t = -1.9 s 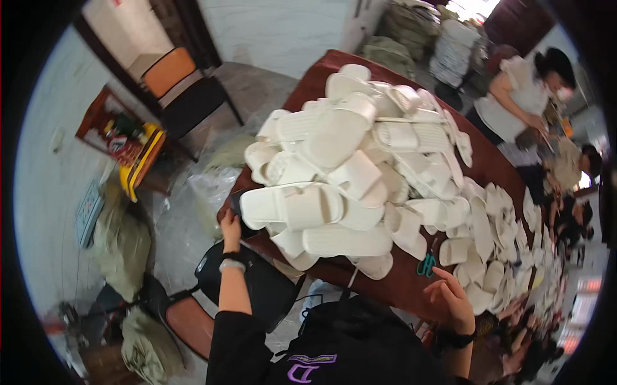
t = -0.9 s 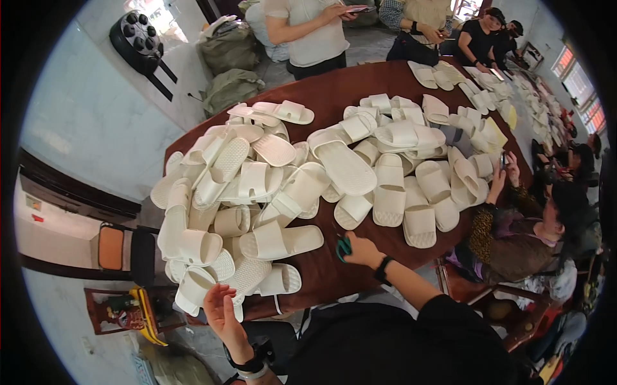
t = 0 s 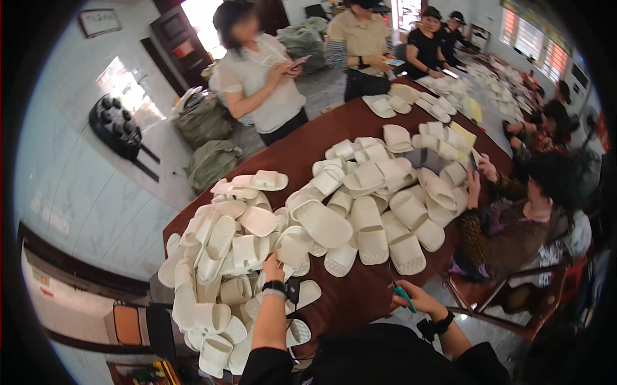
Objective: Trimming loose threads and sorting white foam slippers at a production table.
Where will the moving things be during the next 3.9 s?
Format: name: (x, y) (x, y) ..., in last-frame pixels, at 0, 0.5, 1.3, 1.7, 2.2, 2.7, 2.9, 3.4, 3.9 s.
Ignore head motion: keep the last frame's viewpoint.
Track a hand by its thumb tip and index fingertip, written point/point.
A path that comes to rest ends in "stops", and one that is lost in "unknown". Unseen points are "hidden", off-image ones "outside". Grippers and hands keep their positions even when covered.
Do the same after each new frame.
teal-handled scissors: (402, 295) (377, 296) (393, 285) (366, 295) (364, 300) (369, 295) stops
white foam slipper: (321, 222) (321, 222) (325, 202) (327, 204) (331, 205) (301, 174) (281, 205) (312, 247) (319, 270)
left hand: (277, 252)/(274, 250) (311, 238)/(321, 215) (299, 209)/(293, 192) (306, 212)/(313, 187) (308, 210)/(314, 190) (299, 188)/(297, 170) (300, 257)/(300, 240) (310, 278)/(320, 261) (244, 253)/(263, 229)
right hand: (395, 300)/(391, 288) (375, 305)/(379, 288) (387, 293)/(392, 277) (368, 298)/(369, 290) (364, 298)/(363, 288) (378, 276)/(381, 259) (371, 263)/(376, 239) (377, 308)/(368, 278) (382, 312)/(373, 284)

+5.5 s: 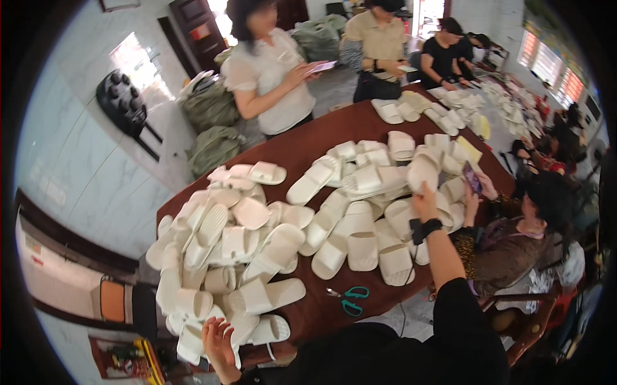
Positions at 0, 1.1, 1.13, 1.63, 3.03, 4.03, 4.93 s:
white foam slipper: (424, 171) (409, 172) stops
white foam slipper: (275, 252) (255, 234) (253, 234) (280, 271) (378, 239) (356, 229) (266, 212)
white foam slipper: hidden hidden hidden (230, 245) (314, 265) (286, 275) (286, 285)
left hand: (209, 329)/(211, 320) (243, 243)/(245, 237) (238, 241)/(240, 235) (273, 287)/(276, 276) (316, 286)/(295, 263) (252, 280)/(238, 262) (310, 301)/(305, 285)
right hand: (415, 185)/(415, 182) (354, 284)/(347, 280) (351, 284)/(345, 279) (313, 319)/(288, 279) (408, 193)/(372, 191) (398, 163)/(349, 166) (331, 137)/(283, 146)

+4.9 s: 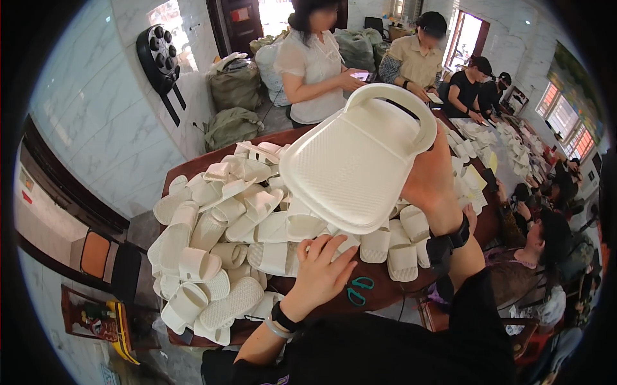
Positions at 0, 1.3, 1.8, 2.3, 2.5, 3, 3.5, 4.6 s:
teal-handled scissors: (358, 290) (358, 290) (358, 290) (358, 290) (358, 290) (358, 290) (345, 296) (325, 300)
white foam slipper: (357, 162) (370, 246) (345, 248) (303, 266) (242, 281) (241, 297) (245, 298) (250, 293)
left hand: (353, 266)/(355, 247) (336, 268)/(330, 247) (311, 281)/(303, 271) (289, 273)/(285, 261) (244, 284)/(248, 272) (239, 292)/(247, 285) (243, 293)/(253, 284) (247, 288)/(258, 280)
right hand: (427, 117)/(392, 111) (396, 200)/(371, 205) (358, 217)/(342, 222) (329, 254)/(314, 257) (350, 281)/(349, 271) (371, 294)/(369, 277) (344, 298)/(337, 294) (319, 297)/(319, 307)

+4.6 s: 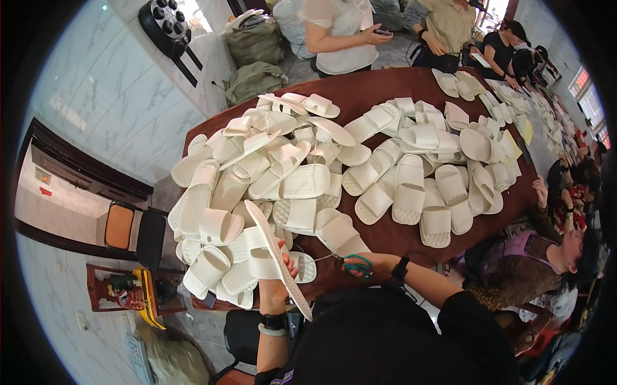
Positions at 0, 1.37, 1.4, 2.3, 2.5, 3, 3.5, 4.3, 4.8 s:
teal-handled scissors: (353, 264) hidden hidden hidden (397, 236) stops
white foam slipper: (273, 256) (335, 259) (338, 262) (281, 238) (281, 239) (261, 225) (268, 199) (310, 225) (307, 233)
white foam slipper: (341, 237) (341, 237) (341, 237) (349, 242) (353, 248) (387, 211) (371, 209) (401, 213) (423, 211)
left hand: (269, 251)/(282, 242) (311, 268)/(308, 250) (312, 270)/(311, 251) (272, 247)/(264, 240) (272, 248)/(264, 238) (259, 244)/(255, 227) (296, 234)/(264, 206) (253, 220)/(275, 206) (261, 231)/(285, 212)
right hand: (346, 260)/(345, 270) (342, 225)/(338, 234) (342, 218)/(335, 231) (346, 231)/(342, 220) (329, 239)/(328, 223) (401, 200)/(401, 198) (407, 216)/(412, 225) (392, 232)/(386, 224) (391, 226)/(382, 210)

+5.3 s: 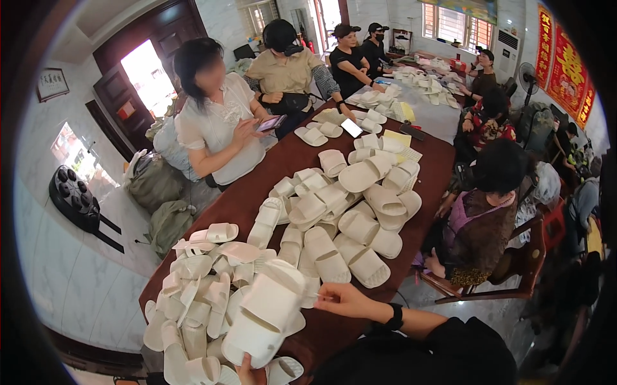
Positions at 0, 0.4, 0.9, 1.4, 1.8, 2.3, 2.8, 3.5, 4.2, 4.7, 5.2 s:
white foam slipper: (258, 327) (281, 296) (304, 286) (340, 235) (352, 224) (358, 218) (356, 219) (356, 213) (347, 213) stops
white foam slipper: (276, 294) (292, 254) (311, 249) (345, 205) (359, 198) (364, 192) stops
thin white string: hidden hidden hidden hidden hidden hidden hidden hidden hidden (288, 357) (257, 364)
left hand: (250, 353)/(244, 342) (277, 324)/(268, 310) (303, 313)/(304, 307) (279, 344)/(283, 341) (260, 355)/(266, 353) (263, 354)/(269, 353) (265, 355)/(271, 355) (262, 359)/(264, 356) (261, 361)/(262, 357) (302, 361)/(285, 339) outside
right hand: (316, 307)/(318, 303) (295, 316)/(290, 303) (310, 298)/(308, 286) (341, 247)/(342, 244) (354, 233)/(357, 231) (362, 232)/(366, 233) (357, 231)/(362, 233) (351, 229)/(359, 224) (347, 226)/(346, 233) (299, 360)/(305, 360) (299, 319)/(308, 324)

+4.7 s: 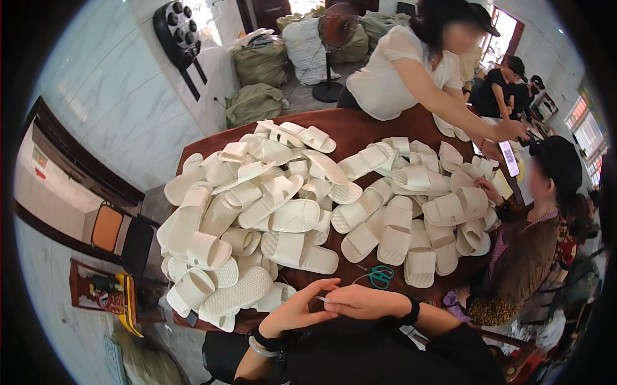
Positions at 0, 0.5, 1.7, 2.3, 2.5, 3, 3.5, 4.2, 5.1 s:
thin white string: (322, 298) (285, 285) outside outside outside outside (326, 384) (385, 347) (394, 349)
left hand: (334, 311)/(334, 279) (194, 304)/(208, 309) outside outside outside outside (323, 378)/(323, 376) (374, 350)/(377, 346) (380, 358)/(378, 354)
right hand: (332, 308)/(333, 310) (357, 269)/(359, 278) (262, 362)/(263, 359) outside outside outside outside (404, 349)/(398, 348) (412, 344)/(404, 340)

